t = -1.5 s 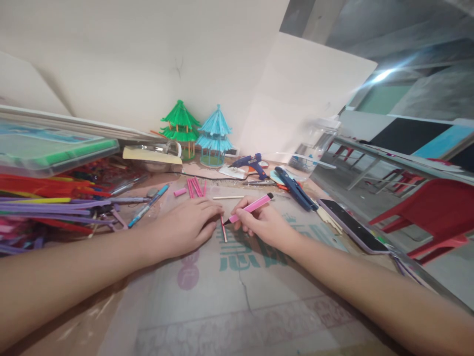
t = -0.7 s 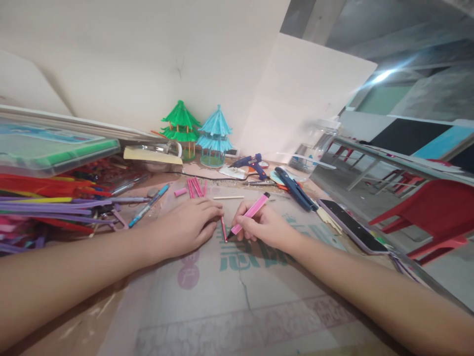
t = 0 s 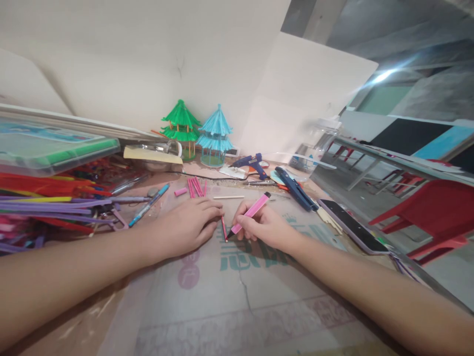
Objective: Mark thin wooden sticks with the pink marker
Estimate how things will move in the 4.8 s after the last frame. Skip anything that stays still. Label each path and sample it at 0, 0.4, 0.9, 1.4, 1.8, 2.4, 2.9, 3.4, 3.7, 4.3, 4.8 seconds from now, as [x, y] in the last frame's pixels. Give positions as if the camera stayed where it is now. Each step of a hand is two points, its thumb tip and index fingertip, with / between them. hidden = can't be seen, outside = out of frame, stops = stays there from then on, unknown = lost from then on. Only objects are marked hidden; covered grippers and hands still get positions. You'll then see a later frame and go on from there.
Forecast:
right hand: [231, 221]/[236, 224] [231, 223]/[236, 225] [231, 224]/[236, 225] [234, 225]/[237, 226] [235, 224]/[238, 225] [238, 223]/[240, 224] [242, 221]/[243, 223] [241, 221]/[242, 224] [241, 221]/[242, 224] [240, 224]/[242, 226] [238, 226]/[241, 227]

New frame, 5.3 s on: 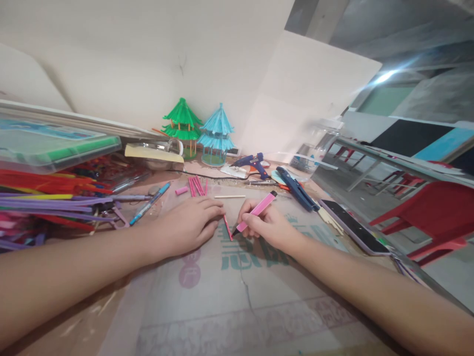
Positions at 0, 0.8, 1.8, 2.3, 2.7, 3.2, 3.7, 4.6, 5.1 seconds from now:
right hand: [239, 220]/[241, 223] [234, 211]/[236, 215] [232, 213]/[237, 217] [232, 213]/[236, 217] [231, 216]/[233, 220] [232, 220]/[235, 224] [231, 220]/[235, 223] [231, 221]/[235, 224] [230, 217]/[233, 221]

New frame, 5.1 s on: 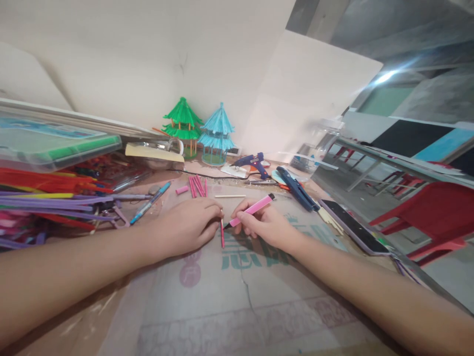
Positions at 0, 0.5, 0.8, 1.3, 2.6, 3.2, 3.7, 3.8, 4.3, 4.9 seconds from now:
left hand: [217, 222]/[222, 222] [218, 223]/[224, 221] [219, 227]/[226, 220] [224, 244]/[225, 220] [224, 244]/[224, 219] [223, 243]/[233, 210] [225, 254]/[232, 222] [224, 253]/[234, 216] stops

